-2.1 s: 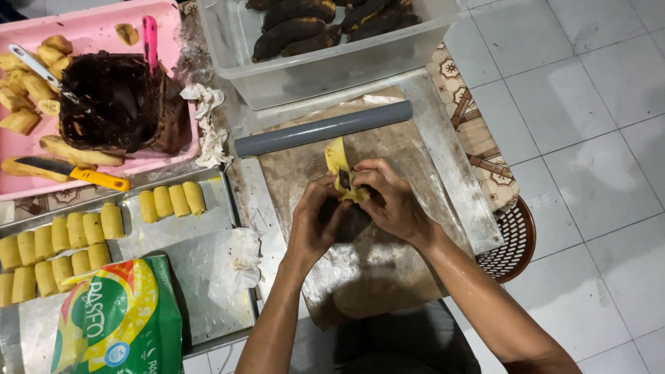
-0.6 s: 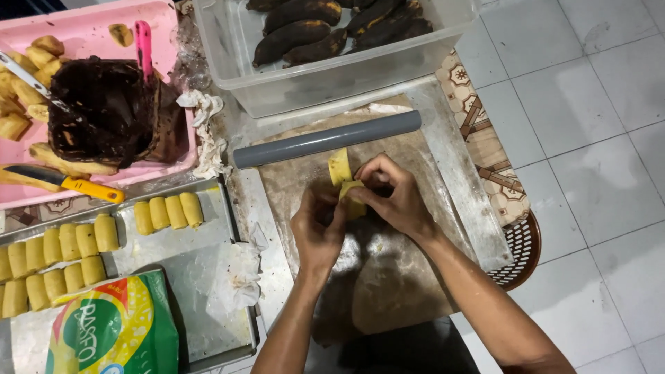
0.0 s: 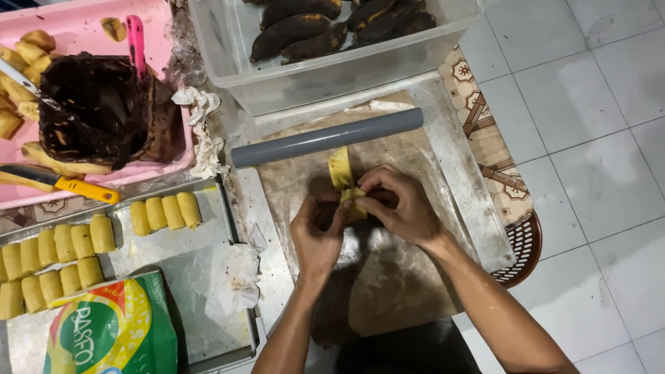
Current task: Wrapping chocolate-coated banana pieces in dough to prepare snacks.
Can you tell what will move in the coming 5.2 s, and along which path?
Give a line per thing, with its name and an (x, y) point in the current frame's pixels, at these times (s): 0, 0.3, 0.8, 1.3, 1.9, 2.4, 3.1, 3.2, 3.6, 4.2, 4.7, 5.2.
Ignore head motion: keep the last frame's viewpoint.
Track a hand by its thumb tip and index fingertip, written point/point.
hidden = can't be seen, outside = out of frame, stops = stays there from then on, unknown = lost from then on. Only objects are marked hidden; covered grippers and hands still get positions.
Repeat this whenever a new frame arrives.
yellow dough-wrapped banana piece: (350, 193) (349, 195) (348, 191) (347, 190) (344, 194) (347, 189) (337, 178) (338, 176) (336, 172) (333, 165) (340, 151) (349, 183)
gray pipe rolling pin: (327, 137) (327, 137) (327, 137) (327, 137) (327, 137) (327, 137) (327, 137) (327, 137) (321, 131) (318, 114) stops
left hand: (348, 203)/(339, 200) (347, 201)/(340, 202) (343, 188)/(338, 189) (343, 184)/(338, 184) (339, 227)/(345, 185) (348, 214)/(339, 183) (334, 177)/(327, 161) (333, 172)/(327, 159) (332, 161)/(327, 151) (325, 191)/(325, 186) (353, 151)/(345, 158) (352, 198)/(344, 169)
right hand: (359, 198)/(361, 187) (358, 194)/(359, 189) (354, 184)/(356, 180) (357, 188)/(349, 177) (353, 216)/(344, 189) (355, 211)/(349, 176) (337, 195)/(329, 158) (336, 193)/(329, 158) (340, 189)/(327, 149) (329, 185)/(317, 144) (332, 168)/(331, 132) (354, 225)/(356, 153)

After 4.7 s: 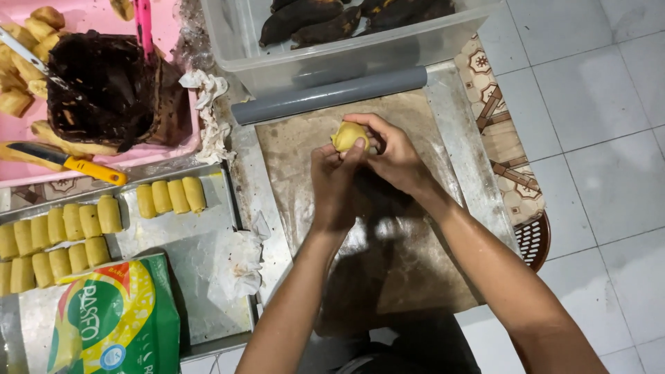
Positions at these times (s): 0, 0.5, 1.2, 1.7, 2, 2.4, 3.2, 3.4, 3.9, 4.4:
yellow dough-wrapped banana piece: (350, 137) (358, 170) (350, 224) (352, 227) (356, 226) (369, 220) (365, 231) (358, 221) (346, 218) (343, 218)
left hand: (363, 137)/(354, 144) (361, 186)/(353, 156) (349, 224)/(355, 206) (361, 236)/(357, 209) (355, 226)/(355, 207) (372, 248)/(354, 191) (369, 254)/(368, 206) (357, 252)/(350, 197) (336, 211)/(341, 199) (349, 228)/(345, 201)
right hand: (341, 154)/(341, 117) (361, 213)/(367, 139) (338, 262)/(341, 203) (358, 252)/(355, 201) (365, 233)/(353, 206) (378, 224)/(367, 197) (375, 237)/(371, 208) (367, 252)/(367, 198) (342, 245)/(351, 198) (336, 241)/(340, 195)

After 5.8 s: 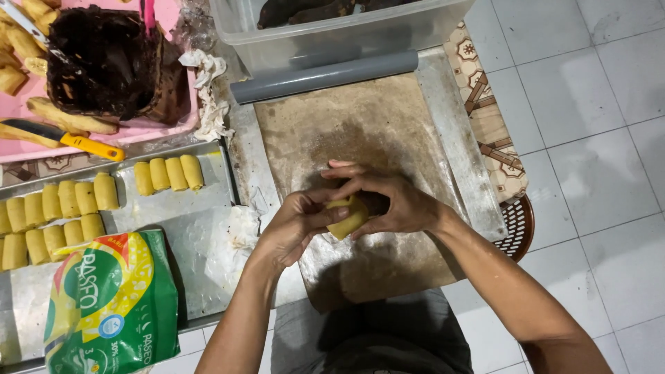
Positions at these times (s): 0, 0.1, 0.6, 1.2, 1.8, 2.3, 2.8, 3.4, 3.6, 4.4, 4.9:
yellow dough-wrapped banana piece: (346, 216) (349, 215) (345, 208) (343, 206) (340, 197) (329, 190) (339, 185) (331, 180) (332, 184) (316, 191) (256, 221)
left hand: (344, 212)/(349, 195) (342, 212)/(350, 194) (341, 214)/(344, 187) (341, 211)/(339, 184) (341, 210)/(334, 180) (337, 204)/(322, 173) (313, 194)/(316, 175) (325, 192)/(316, 177) (327, 193)/(308, 174) (311, 198)/(297, 176) (258, 236)/(236, 204)
right hand: (350, 237)/(334, 196) (350, 236)/(338, 196) (347, 231)/(337, 193) (338, 242)/(318, 196) (330, 231)/(313, 180) (332, 196)/(322, 165) (344, 181)/(333, 160) (337, 180)/(328, 155) (336, 185)/(328, 160) (319, 219)/(306, 170) (262, 223)/(247, 193)

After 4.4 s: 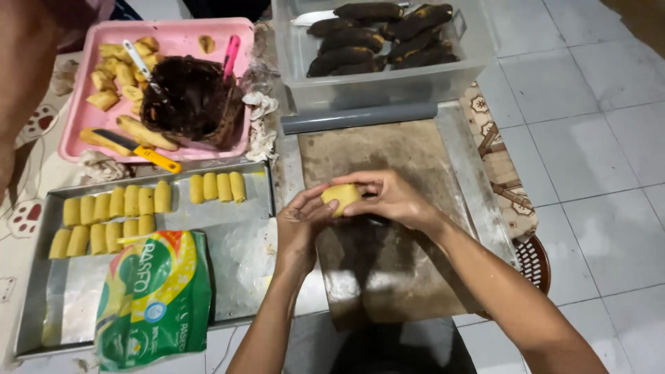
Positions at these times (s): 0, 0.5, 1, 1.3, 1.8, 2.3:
yellow dough-wrapped banana piece: (341, 198) (290, 216) (215, 240) (81, 254) outside outside
left hand: (336, 205)/(326, 188) (290, 229)/(274, 203) (209, 252)/(197, 227) (82, 272)/(62, 257) outside outside
right hand: (342, 219)/(335, 180) (295, 216)/(285, 193) (231, 251)/(206, 196) (258, 224)/(243, 195) (341, 197)/(335, 185) (354, 201)/(348, 189)

